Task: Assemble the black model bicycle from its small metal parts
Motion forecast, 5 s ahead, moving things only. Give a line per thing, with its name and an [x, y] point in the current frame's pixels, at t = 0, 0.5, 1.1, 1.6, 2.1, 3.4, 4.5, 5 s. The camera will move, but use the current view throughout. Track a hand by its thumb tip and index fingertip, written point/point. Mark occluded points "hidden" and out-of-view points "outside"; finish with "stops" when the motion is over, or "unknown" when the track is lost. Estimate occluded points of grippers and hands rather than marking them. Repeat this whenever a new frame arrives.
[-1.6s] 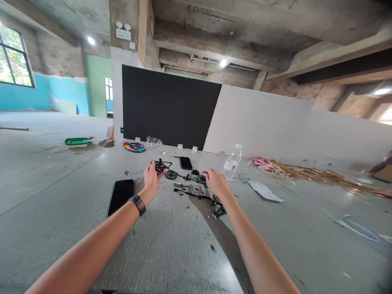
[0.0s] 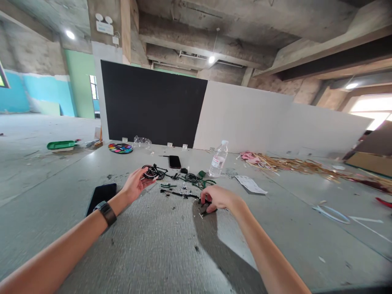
black model bicycle frame with rear wheel: [154, 172] [160, 178] [170, 182] [167, 187] [167, 187] [168, 188] [169, 192] [166, 190]
left hand: [148, 167]/[151, 167] [157, 175]/[160, 173] [169, 183]/[166, 176] [169, 190]/[165, 181] [170, 187]/[165, 181] [171, 194]/[164, 182] [174, 199]/[171, 189] [170, 189]/[163, 188]
right hand: [210, 214]/[203, 203] [203, 209]/[201, 203] [178, 188]/[182, 189] [176, 190]/[176, 193] [176, 194]/[175, 195] [177, 194]/[177, 196] [183, 190]/[181, 193] [184, 185]/[182, 188]

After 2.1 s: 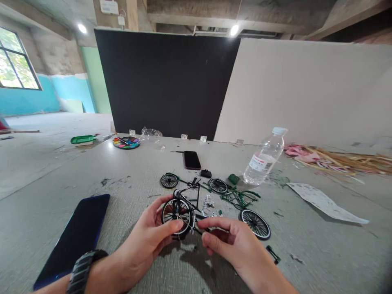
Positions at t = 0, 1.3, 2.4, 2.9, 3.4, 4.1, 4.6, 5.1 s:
black model bicycle frame with rear wheel: [181, 213] [183, 216] [184, 229] [179, 224] [176, 213] [179, 225] stops
small black screwdriver: [202, 234] hidden [206, 218] [206, 218] [201, 234] [200, 239] stops
left hand: [187, 220]/[177, 198] [188, 235]/[176, 200] [196, 253]/[188, 219] [186, 227]/[174, 215] [175, 205]/[175, 202] [187, 220]/[189, 214] [188, 222]/[188, 216] [189, 225]/[193, 213]
right hand: [199, 233]/[195, 226] [200, 231]/[199, 231] [213, 227]/[208, 230] [214, 218]/[209, 220] [199, 234]/[198, 234] [199, 240]/[200, 242] [206, 237]/[206, 240] [210, 237]/[209, 241]

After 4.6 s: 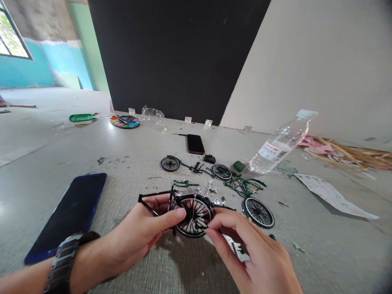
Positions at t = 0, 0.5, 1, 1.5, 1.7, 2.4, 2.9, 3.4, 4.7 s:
black model bicycle frame with rear wheel: [183, 213] [183, 215] [182, 215] [181, 216] [181, 215] [179, 221] [180, 222] [180, 224] [178, 215]
small black screwdriver: [206, 229] [208, 227] hidden hidden hidden hidden hidden hidden [210, 238]
left hand: [193, 211]/[194, 204] [194, 214]/[199, 201] [191, 217]/[192, 210] [191, 226]/[184, 217] [191, 225]/[182, 215] [190, 233]/[182, 220] [191, 231]/[183, 219] [190, 237]/[185, 222] [186, 228]/[180, 208]
right hand: [213, 227]/[212, 230] [217, 228]/[216, 232] [213, 228]/[214, 234] [213, 228]/[207, 230] [213, 228]/[209, 226] [210, 230]/[216, 218] [209, 231]/[214, 225] [203, 236]/[204, 223] [210, 224]/[203, 224]

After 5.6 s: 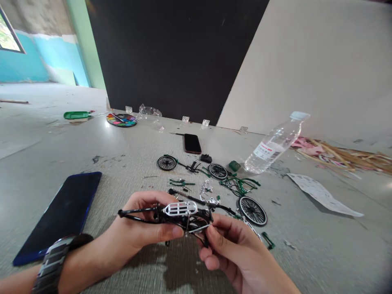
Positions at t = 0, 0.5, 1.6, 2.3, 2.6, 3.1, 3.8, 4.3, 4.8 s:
black model bicycle frame with rear wheel: [174, 217] [174, 225] [166, 198] [157, 192] [150, 185] [151, 184] [150, 184] [150, 183] [152, 186]
small black screwdriver: [205, 241] [208, 241] [201, 203] [205, 215] [201, 216] [165, 240] [154, 250] hidden hidden
left hand: [178, 230]/[173, 207] [184, 235]/[183, 218] [175, 196]/[174, 190] [165, 184]/[162, 183] [158, 177]/[154, 175] [159, 175]/[156, 176] [157, 174]/[155, 175] [158, 174]/[157, 176] [159, 176]/[159, 176]
right hand: [202, 224]/[199, 233] [201, 219]/[197, 228] [207, 213]/[199, 206] [207, 216]/[203, 216] [219, 223]/[198, 213] [190, 249]/[167, 242] [152, 256]/[143, 235] [174, 236]/[165, 224] [196, 229]/[184, 224]

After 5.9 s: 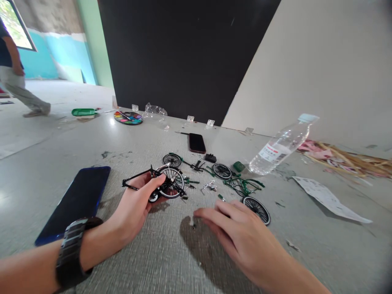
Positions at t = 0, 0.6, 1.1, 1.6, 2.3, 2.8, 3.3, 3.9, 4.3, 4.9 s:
small black screwdriver: hidden hidden [233, 233] [236, 232] [239, 231] [237, 235] [232, 234] [223, 233] [226, 232] [228, 237]
right hand: [209, 220]/[196, 218] [210, 226]/[196, 223] [214, 222]/[204, 224] [220, 221]/[203, 221] [223, 225]/[209, 226] [222, 226]/[202, 224] [218, 226]/[202, 225] [217, 232]/[199, 226] [219, 230]/[202, 226] [219, 232]/[197, 226]

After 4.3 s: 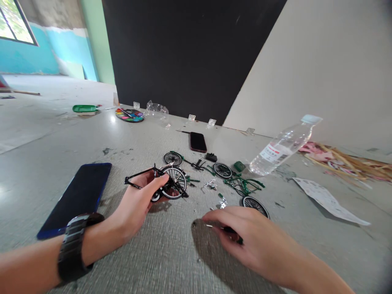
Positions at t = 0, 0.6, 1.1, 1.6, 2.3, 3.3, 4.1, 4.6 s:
black model bicycle frame with rear wheel: [163, 183] [163, 183] [163, 183] [171, 194] [175, 198] [175, 207] [170, 191] [172, 192]
small black screwdriver: [227, 230] [228, 235] [227, 234] [228, 227] [218, 223] [214, 221] hidden hidden
left hand: [171, 174]/[171, 176] [171, 174]/[170, 176] [172, 174]/[170, 176] [182, 189]/[176, 184] [188, 198]/[179, 202] [185, 205]/[184, 206] [181, 191]/[175, 193] [184, 193]/[173, 194]
right hand: [219, 229]/[202, 224] [219, 230]/[197, 224] [217, 227]/[199, 225] [212, 219]/[201, 212] [205, 214]/[196, 208] [200, 210]/[201, 219] [312, 259]/outside unknown

